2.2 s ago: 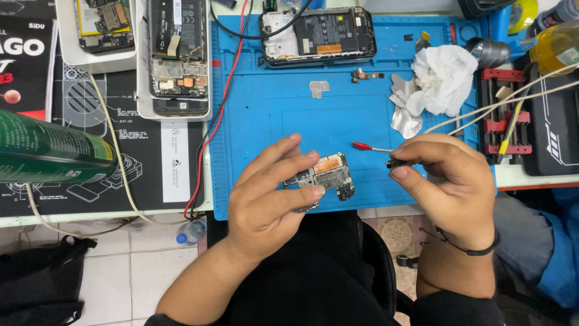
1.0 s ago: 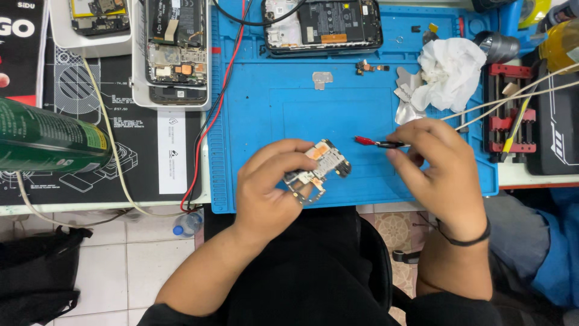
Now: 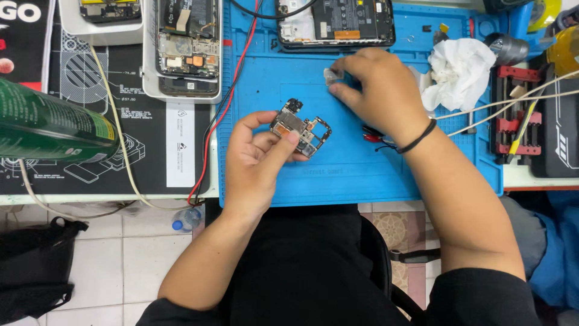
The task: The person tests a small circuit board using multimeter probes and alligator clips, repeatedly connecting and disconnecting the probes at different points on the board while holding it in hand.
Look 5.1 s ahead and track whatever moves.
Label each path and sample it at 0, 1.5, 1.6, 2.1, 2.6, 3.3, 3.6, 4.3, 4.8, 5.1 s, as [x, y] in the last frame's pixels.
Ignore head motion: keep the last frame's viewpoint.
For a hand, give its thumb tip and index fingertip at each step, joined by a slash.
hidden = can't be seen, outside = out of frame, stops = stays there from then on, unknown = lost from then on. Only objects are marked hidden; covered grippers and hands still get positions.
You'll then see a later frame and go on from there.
small phone circuit board: [301, 129] [295, 128] [295, 127] [294, 124] [301, 127] [301, 132] [304, 133] [312, 141] [308, 142] [307, 146]
small metal shield plate: [331, 77] [359, 131] [350, 135] [332, 135] [315, 138] [313, 137] [312, 138] [318, 145] [317, 144] [321, 147]
left hand: [293, 135]/[278, 114] [284, 130]/[266, 122] [284, 129]/[265, 119] [287, 131]/[271, 117] [294, 136]/[277, 122] [293, 143]/[275, 125] [302, 148]/[278, 121] [308, 154]/[287, 126] [306, 152]/[282, 112] [310, 155]/[297, 122]
right hand: [334, 84]/[336, 66] [359, 141]/[359, 130] [355, 140]/[355, 134] [341, 139]/[348, 127] [321, 139]/[331, 129] [319, 141]/[338, 126] [322, 142]/[337, 128] [330, 152]/[337, 142] [326, 157]/[329, 143] [325, 162]/[333, 164]

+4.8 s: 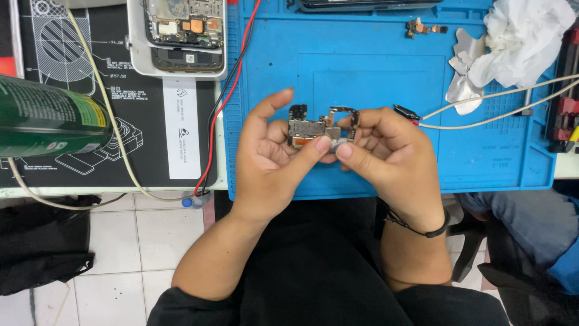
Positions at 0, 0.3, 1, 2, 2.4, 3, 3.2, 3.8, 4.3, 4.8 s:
small phone circuit board: [322, 129] [321, 133] [320, 126] [347, 121] [349, 125] [351, 129] stops
left hand: [319, 142]/[293, 92] [324, 145]/[310, 104] [338, 167]/[323, 100] [326, 153]/[314, 91] [328, 157]/[318, 95] [327, 157]/[318, 98] [327, 158]/[317, 100] [327, 161]/[319, 104] [326, 161]/[318, 95] [328, 161]/[321, 99]
right hand: [343, 147]/[347, 130] [341, 152]/[349, 154] [331, 149]/[345, 149] [374, 137]/[385, 92] [376, 143]/[387, 99] [379, 152]/[390, 103] [378, 156]/[392, 108] [377, 154]/[389, 106] stops

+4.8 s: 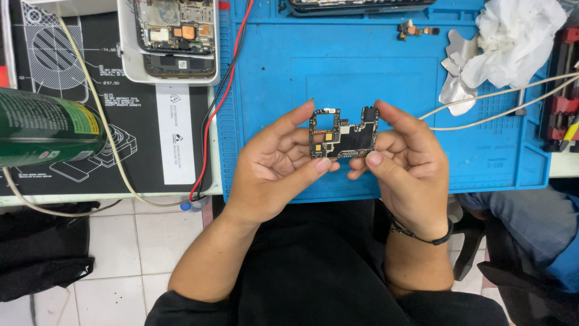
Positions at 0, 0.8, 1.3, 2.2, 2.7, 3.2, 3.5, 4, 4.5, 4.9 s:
small phone circuit board: [344, 135] [343, 136] [317, 142] [328, 166] [349, 179] [339, 174] [352, 187] [343, 199] [338, 182] [341, 185]
black alligator clip with white lead: [403, 116] [403, 116] [403, 116] [428, 155] [422, 194] [419, 172] [411, 196] [410, 197] [407, 176] [400, 181]
left hand: [322, 165]/[314, 103] [323, 164]/[315, 101] [317, 153]/[305, 131] [331, 182]/[340, 179] [351, 187]/[356, 182] [356, 184]/[358, 156] [361, 204]/[365, 199] [364, 207]/[372, 194] [354, 191]/[359, 157] [358, 196]/[366, 170]
right hand: [371, 154]/[381, 106] [372, 157]/[383, 110] [411, 117]/[416, 93] [423, 164]/[431, 147] [419, 198]/[427, 183] [413, 182]/[416, 162] [405, 202]/[416, 184] [408, 197]/[419, 184] [405, 185]/[411, 170] [399, 190]/[402, 174]

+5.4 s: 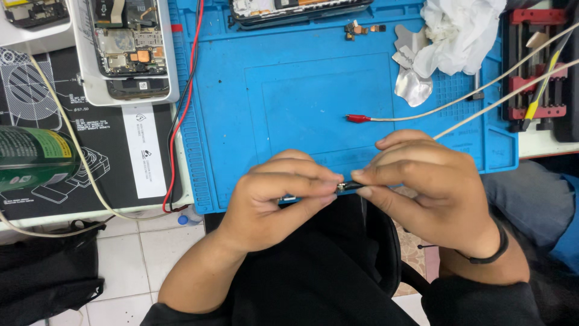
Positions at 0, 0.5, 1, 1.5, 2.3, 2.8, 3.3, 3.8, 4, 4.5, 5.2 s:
small phone circuit board: [308, 194] [329, 209] [334, 216] [309, 186] [295, 173] [285, 147] [305, 138] [313, 151] [315, 148] [315, 149] [310, 144]
black alligator clip with white lead: [351, 186] [364, 204] [362, 210] [359, 181] [344, 172] [323, 128] [333, 117] [341, 134] stops
red alligator clip with white lead: [357, 119] [357, 119] [357, 119] [357, 119] [357, 119] [357, 119] [373, 162] [363, 159] [355, 164] [347, 169] [338, 168]
left hand: [329, 201]/[334, 188] [339, 232]/[337, 229] [334, 232]/[337, 225] [328, 194]/[328, 170] [312, 181]/[308, 159] [289, 152]/[276, 127] [306, 151]/[298, 124] [322, 168]/[309, 136] [341, 190]/[335, 160] [346, 193]/[348, 176] [339, 181]/[335, 169]
right hand: [361, 195]/[362, 179] [365, 211]/[373, 192] [366, 218]/[372, 200] [357, 192]/[361, 175] [355, 189]/[358, 169] [396, 149]/[404, 124] [378, 180]/[373, 164] [372, 183]/[365, 167] [369, 192]/[365, 175] [492, 103]/[510, 72] unknown

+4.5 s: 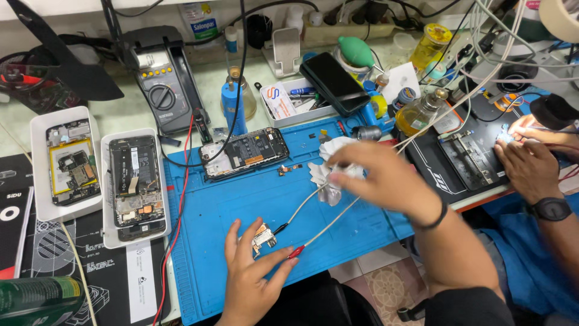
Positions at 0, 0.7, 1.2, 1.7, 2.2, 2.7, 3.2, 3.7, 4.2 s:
right hand: [335, 180]/[334, 166] outside outside outside [309, 233]/[300, 218] [306, 248]/[304, 240] [309, 144]/[307, 141] [307, 138]/[304, 135] [300, 162]/[301, 156]

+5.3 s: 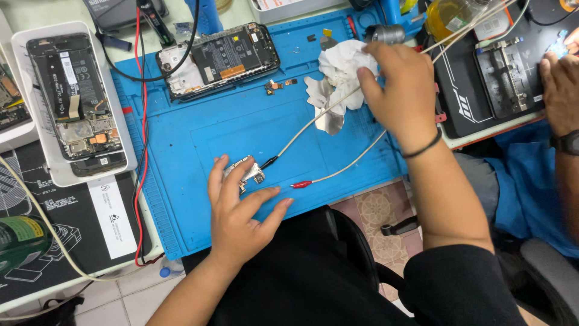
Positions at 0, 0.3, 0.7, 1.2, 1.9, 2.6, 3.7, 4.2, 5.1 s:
small phone circuit board: [245, 173] [250, 169] [256, 171] [257, 174] [255, 176] [253, 182] [255, 177] [250, 171] [251, 177]
crumpled white tissue: [348, 71] [348, 69] [361, 7] [324, 32] stops
left hand: [288, 203]/[275, 191] [286, 200]/[274, 190] [285, 199]/[275, 190] [276, 195]/[269, 189] [275, 193]/[267, 188] [273, 196]/[264, 189] [275, 201]/[261, 191] [270, 196]/[257, 186] [268, 197]/[254, 186]
right hand: [360, 75]/[364, 55] [348, 65]/[353, 53] [385, 2]/outside [362, 89]/[373, 78] [393, 127]/[406, 120] [389, 132]/[402, 124] [452, 7]/outside [466, 34]/[476, 24] [493, 89]/[489, 90]

